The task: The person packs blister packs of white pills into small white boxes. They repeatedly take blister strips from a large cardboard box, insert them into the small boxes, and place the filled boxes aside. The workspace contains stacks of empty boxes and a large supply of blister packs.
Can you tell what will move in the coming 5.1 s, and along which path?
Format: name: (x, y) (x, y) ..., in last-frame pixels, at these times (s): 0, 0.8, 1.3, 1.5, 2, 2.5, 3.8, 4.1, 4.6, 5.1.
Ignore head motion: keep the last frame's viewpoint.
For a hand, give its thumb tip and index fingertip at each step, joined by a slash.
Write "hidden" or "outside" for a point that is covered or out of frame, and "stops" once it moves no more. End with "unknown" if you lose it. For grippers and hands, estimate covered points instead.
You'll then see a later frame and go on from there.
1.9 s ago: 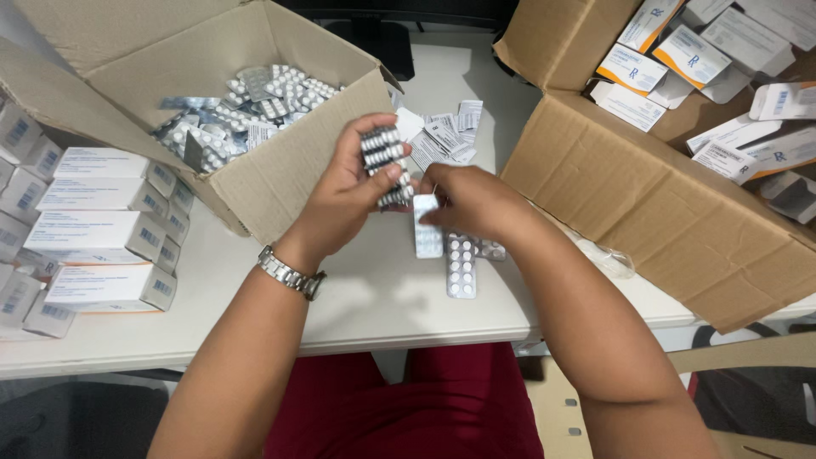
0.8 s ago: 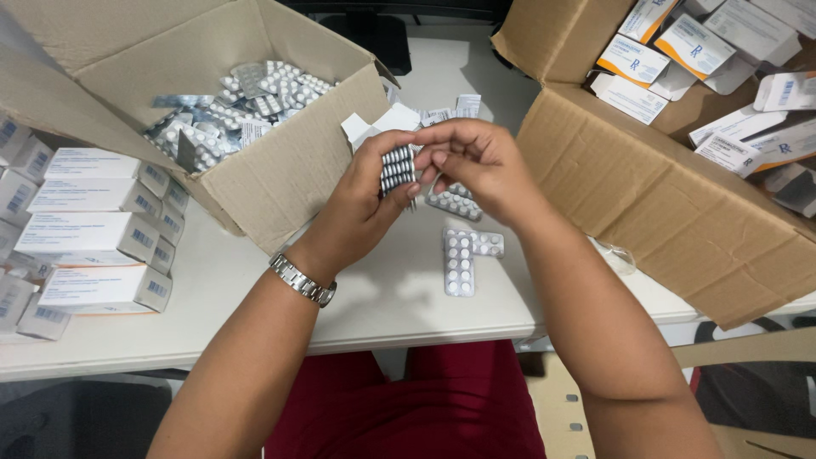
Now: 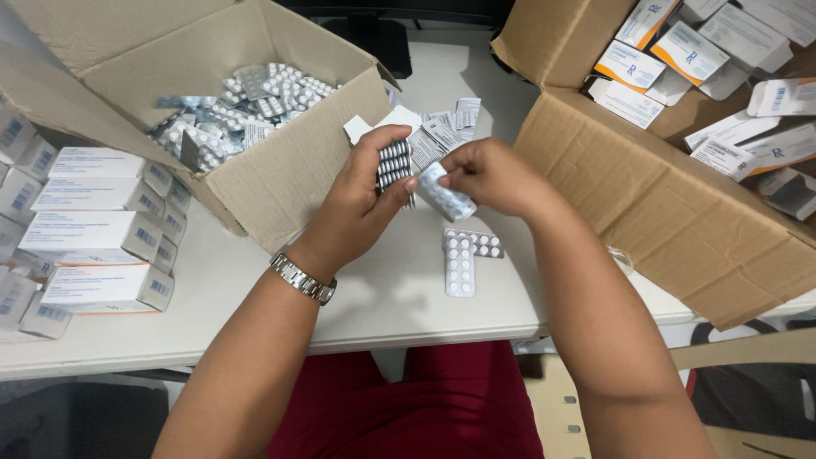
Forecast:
stack of blister packs: (395, 167) (400, 163) (393, 164) (395, 164) (384, 157) (382, 156) (342, 139) (314, 124) (331, 132) (358, 147)
blister strip of white pills: (445, 193) (417, 157) hidden hidden hidden hidden hidden hidden hidden hidden
blister strip of white pills: hidden hidden (462, 191) (462, 191) (464, 188) (444, 185) hidden hidden hidden hidden
small white and orange medicine box: (381, 129) (381, 129) (381, 129) (381, 129) (381, 129) (381, 129) (381, 129) (381, 129) (373, 208) (381, 210)
left hand: (414, 184)/(408, 136) (417, 178)/(406, 131) (417, 183)/(398, 124) (421, 185)/(399, 129) (416, 173)/(389, 119) (413, 172)/(385, 119) (378, 153)/(341, 100) (347, 134)/(299, 92) (363, 146)/(322, 97) (384, 160)/(359, 113)
right hand: (440, 185)/(439, 179) (426, 168)/(422, 137) (441, 163)/(411, 142) (445, 156)/(438, 142) (475, 205)/(471, 171) (461, 186)/(449, 173) (413, 180)/(386, 134) (384, 190)/(395, 122) (391, 218)/(391, 186) (388, 219)/(399, 162)

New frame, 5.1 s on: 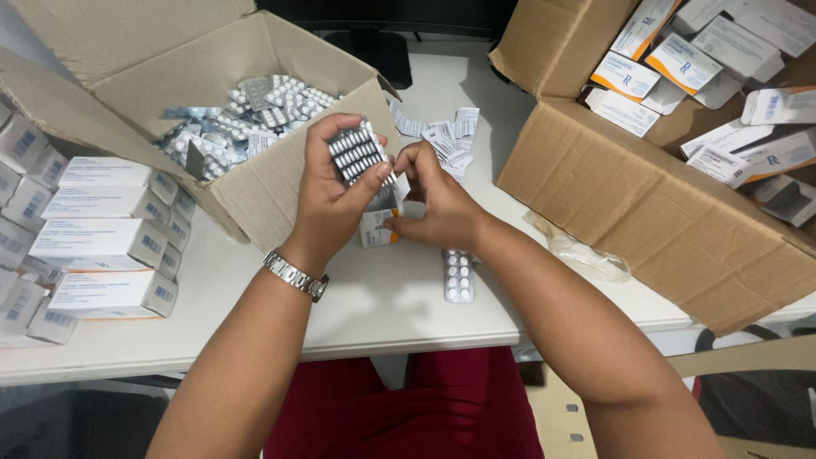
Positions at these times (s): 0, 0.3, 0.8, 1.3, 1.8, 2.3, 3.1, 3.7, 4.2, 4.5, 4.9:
stack of blister packs: (358, 156) (361, 160) (359, 162) (371, 163) (372, 160) (387, 182) (389, 178) (385, 182) (387, 183) (390, 182) (397, 181)
small white and orange medicine box: (380, 217) (394, 213) (398, 210) (395, 215) (395, 217) (397, 218) (400, 202) (394, 199) (392, 202) (390, 202) (396, 196)
left hand: (384, 168)/(360, 123) (386, 168)/(351, 128) (385, 173)/(351, 132) (397, 174)/(373, 132) (396, 172)/(373, 128) (410, 199)/(400, 162) (396, 192)/(398, 154) (397, 210)/(384, 149) (399, 215)/(390, 148) (401, 215)/(389, 140) (406, 218)/(391, 146)
right hand: (388, 226)/(399, 170) (396, 220)/(401, 166) (397, 216)/(396, 155) (401, 219)/(399, 160) (395, 224)/(397, 167) (402, 206)/(407, 163) (404, 197)/(397, 165) (446, 150)/(431, 125) (450, 182)/(446, 166) (474, 137)/(481, 123) (491, 116)/(493, 92)

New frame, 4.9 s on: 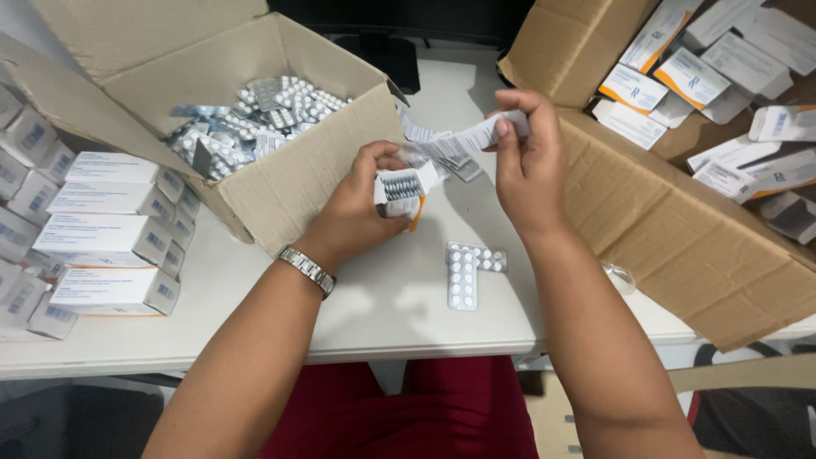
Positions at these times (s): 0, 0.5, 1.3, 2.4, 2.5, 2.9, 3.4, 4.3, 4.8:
stack of blister packs: (403, 186) (393, 183) (393, 181) (392, 184) (392, 184) (392, 182) (404, 193) (389, 175) (380, 176)
small white and orange medicine box: (404, 201) (395, 200) (393, 199) (395, 198) (394, 197) (394, 197) (405, 193) (382, 170) (379, 169)
long printed paper strip: (462, 140) (438, 137) (438, 137) (447, 109) (437, 98) (419, 105) stops
folded paper leaflet: (459, 163) (459, 163) (442, 168) (445, 153) (445, 153) (450, 152) (435, 121) (381, 154) (375, 163)
left hand: (410, 223)/(398, 151) (402, 223)/(396, 159) (403, 221)/(397, 156) (401, 222)/(394, 159) (401, 220)/(391, 153) (401, 219)/(382, 150) (402, 211)/(390, 158) (393, 186)/(361, 133) (395, 186)/(366, 134)
right hand: (499, 123)/(501, 100) (467, 214)/(455, 198) (441, 205)/(464, 160) (441, 111)/(451, 111) (436, 101)/(442, 108) (454, 175)/(460, 141) (458, 121)/(452, 86) (408, 160)/(399, 156) (402, 169)/(387, 167)

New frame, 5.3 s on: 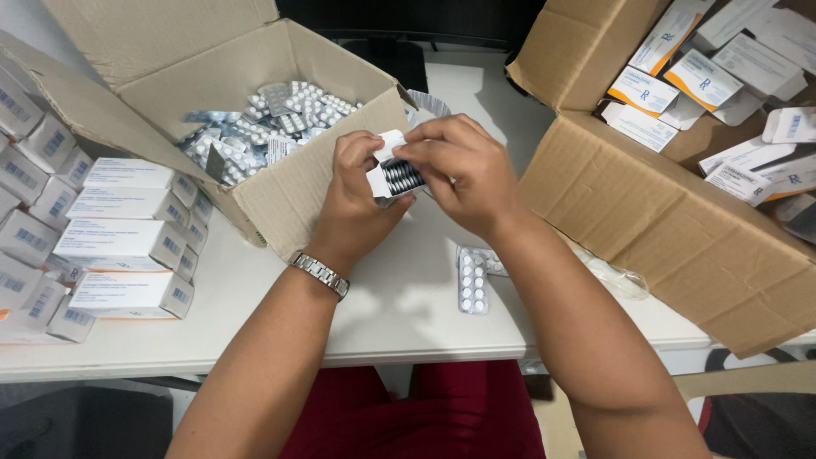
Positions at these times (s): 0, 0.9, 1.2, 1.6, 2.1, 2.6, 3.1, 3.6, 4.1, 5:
small white and orange medicine box: (396, 175) (414, 199) (413, 202) (416, 199) (414, 200) (412, 197) stops
left hand: (411, 198)/(378, 143) (417, 224)/(396, 153) (403, 211)/(378, 138) (413, 201)/(372, 145) (415, 208)/(378, 155) (413, 202)/(359, 152) (409, 197)/(390, 158) (408, 199)/(382, 154) (409, 200)/(391, 158) (409, 197)/(397, 182)
right hand: (416, 164)/(399, 150) (458, 152)/(424, 136) (433, 175)/(429, 147) (433, 183)/(427, 120) (428, 178)/(420, 125) (431, 171)/(422, 126) (423, 173)/(421, 123) (413, 168)/(411, 159) (413, 181)/(406, 174) (425, 191)/(418, 172)

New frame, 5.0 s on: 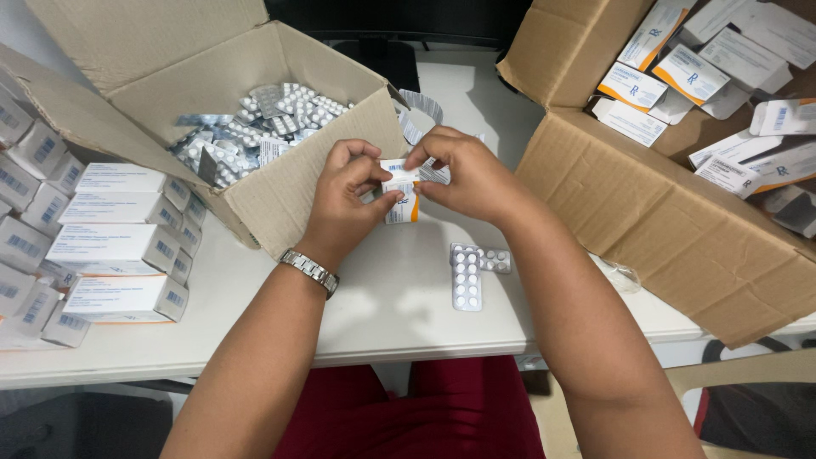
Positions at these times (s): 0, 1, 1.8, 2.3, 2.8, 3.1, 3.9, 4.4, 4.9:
small white and orange medicine box: (400, 191) (400, 191) (345, 254) (143, 279) (100, 283) stops
blister strip of white pills: (467, 278) (467, 278) (467, 278) (467, 278) (467, 278) (459, 257) (381, 209) (374, 183) (369, 174)
blister strip of white pills: (491, 260) (491, 260) (491, 260) (491, 260) (491, 260) (492, 260) (452, 219) (416, 150) (381, 162)
left hand: (402, 196)/(390, 181) (399, 196)/(398, 182) (355, 286)/(358, 218) (151, 300)/(167, 256) (336, 329)/(329, 276) (492, 311)/(476, 275) (363, 195)/(366, 167) (353, 184)/(334, 144) (355, 176)/(328, 136)
right hand: (418, 190)/(410, 171) (410, 186)/(410, 177) (436, 146)/(434, 139) (416, 167)/(412, 157) (470, 212)/(467, 190) (479, 268)/(474, 229) (456, 234)/(451, 221) (408, 182)/(422, 159) (389, 177)/(403, 152)

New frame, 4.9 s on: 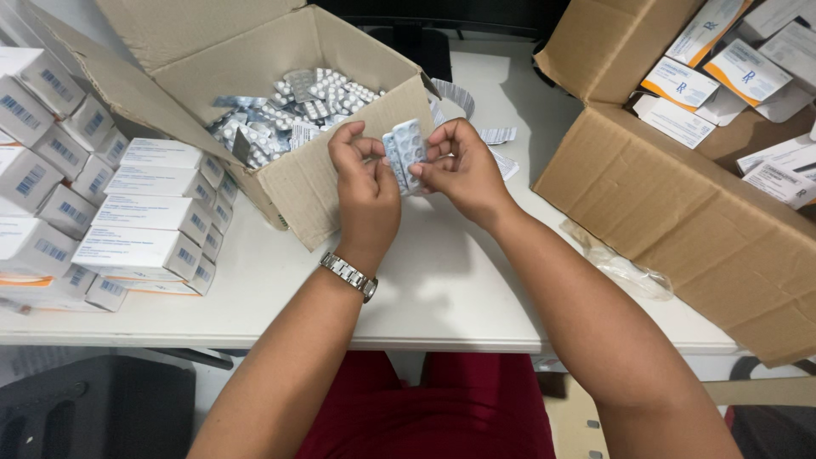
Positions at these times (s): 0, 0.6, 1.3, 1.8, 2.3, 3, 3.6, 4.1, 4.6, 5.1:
blister strip of white pills: (396, 163) (400, 178) (420, 187) (432, 192) (428, 192) (401, 195) (409, 193) (431, 206) (416, 207) (423, 206)
blister strip of white pills: (411, 152) (399, 173) hidden hidden hidden hidden hidden hidden hidden hidden
blister strip of white pills: hidden hidden (296, 105) (319, 86) (380, 99) (394, 132) (412, 190) hidden hidden hidden
folded paper leaflet: hidden hidden hidden hidden hidden (312, 151) (312, 151) (318, 158) (474, 147) hidden
left hand: (382, 165)/(359, 123) (417, 170)/(416, 148) (451, 216)/(451, 194) (442, 205)/(447, 188) (440, 198)/(445, 183) (382, 156)/(421, 160) (410, 168)/(416, 155) (445, 199)/(448, 185) (426, 194)/(431, 178) (434, 197)/(438, 178)
right hand: (416, 168)/(432, 143) (414, 195)/(410, 180) (306, 130)/(301, 115) (322, 66)/(306, 57) (407, 72)/(400, 63) (413, 99)/(396, 80) (362, 99)/(340, 89) (329, 141)/(325, 133) (485, 130)/(474, 125) (343, 126)/(318, 96)

